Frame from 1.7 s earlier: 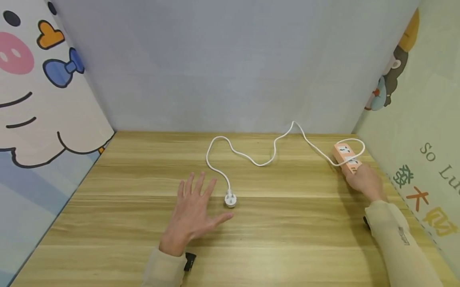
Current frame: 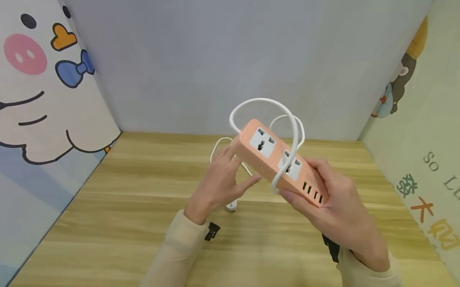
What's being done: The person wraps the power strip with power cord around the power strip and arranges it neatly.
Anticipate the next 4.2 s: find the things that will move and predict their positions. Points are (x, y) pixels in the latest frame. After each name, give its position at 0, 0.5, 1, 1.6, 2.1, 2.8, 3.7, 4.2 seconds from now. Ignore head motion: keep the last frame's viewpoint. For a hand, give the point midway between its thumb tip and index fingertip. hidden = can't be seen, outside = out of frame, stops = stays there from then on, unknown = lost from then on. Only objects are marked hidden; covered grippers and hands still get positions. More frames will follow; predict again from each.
pink power strip with white cord: (281, 163) (249, 196) (245, 210) (246, 231) (253, 228) (256, 201) (277, 174) (285, 162)
left hand: (252, 159) (253, 155) (240, 151) (231, 152) (228, 155) (217, 153) (227, 162) (236, 172)
right hand: (282, 177) (255, 206) (252, 215) (252, 230) (257, 231) (266, 209) (280, 183) (288, 173)

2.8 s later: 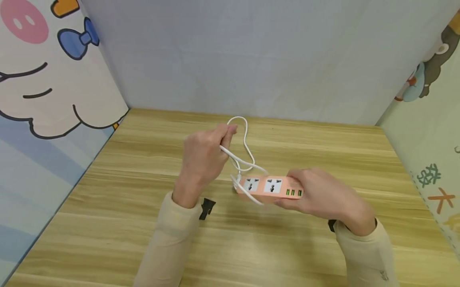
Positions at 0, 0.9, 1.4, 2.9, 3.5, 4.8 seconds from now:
pink power strip with white cord: (270, 189) (293, 161) (302, 149) (322, 131) (333, 118) (314, 136)
left hand: (229, 136) (240, 146) (249, 158) (260, 175) (255, 176) (253, 168)
right hand: (278, 196) (295, 170) (304, 160) (319, 145) (330, 136) (313, 147)

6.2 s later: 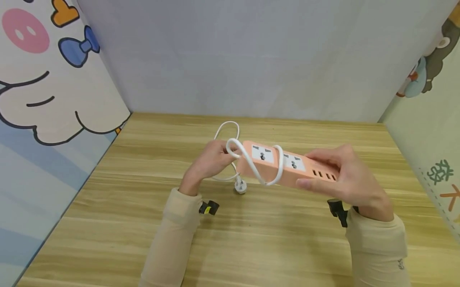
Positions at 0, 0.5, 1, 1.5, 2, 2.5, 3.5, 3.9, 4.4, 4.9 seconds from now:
pink power strip with white cord: (287, 167) (282, 179) (280, 190) (279, 195) (276, 197) (270, 196) (278, 173) (283, 158) (289, 144) (292, 138)
left hand: (236, 157) (242, 152) (236, 155) (234, 156) (236, 157) (238, 158) (245, 159) (249, 158) (256, 163) (264, 166)
right hand: (291, 174) (287, 184) (286, 196) (284, 199) (282, 201) (279, 201) (282, 182) (287, 170) (294, 160) (295, 154)

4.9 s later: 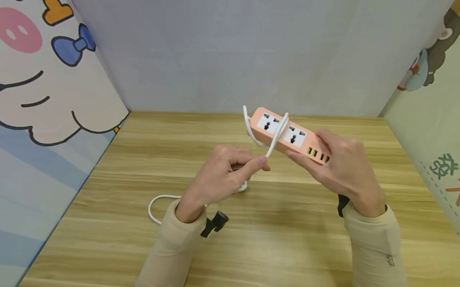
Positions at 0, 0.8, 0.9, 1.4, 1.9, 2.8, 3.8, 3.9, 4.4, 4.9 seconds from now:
pink power strip with white cord: (290, 137) (299, 132) (298, 132) (305, 129) (310, 127) (315, 133) (298, 150) (294, 155) (277, 185) (269, 199)
left hand: (261, 165) (263, 163) (263, 163) (261, 163) (252, 161) (241, 162) (233, 151) stops
right hand: (292, 152) (300, 144) (301, 144) (306, 140) (310, 138) (319, 140) (301, 157) (298, 160) (283, 188) (273, 200)

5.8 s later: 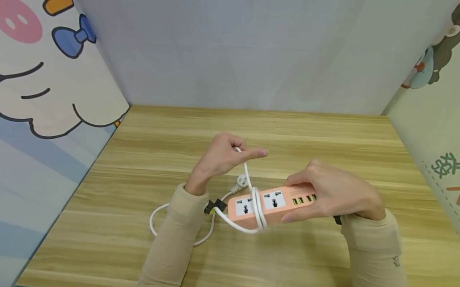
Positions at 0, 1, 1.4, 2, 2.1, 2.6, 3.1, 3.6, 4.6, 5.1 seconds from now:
pink power strip with white cord: (272, 205) (276, 188) (276, 180) (284, 171) (284, 169) (289, 159) (292, 147) (289, 138) (319, 102) (327, 102)
left hand: (247, 158) (249, 154) (250, 154) (255, 156) (256, 156) (257, 161) (258, 165) (255, 167) (262, 162) (258, 159)
right hand: (281, 208) (282, 193) (284, 188) (285, 180) (286, 178) (294, 171) (294, 162) (293, 155) (316, 122) (323, 120)

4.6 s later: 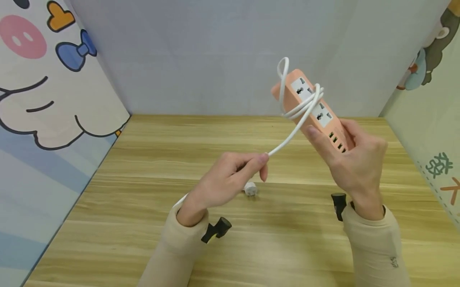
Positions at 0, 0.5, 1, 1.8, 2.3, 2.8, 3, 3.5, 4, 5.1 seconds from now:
pink power strip with white cord: (313, 111) (319, 111) (320, 115) (324, 120) (313, 135) (300, 154) (297, 158) (289, 173) (283, 190) (276, 196)
left hand: (261, 168) (256, 165) (254, 162) (249, 153) (245, 147) (237, 148) stops
right hand: (311, 129) (317, 127) (316, 131) (324, 133) (317, 145) (303, 161) (299, 165) (291, 178) (285, 192) (279, 199)

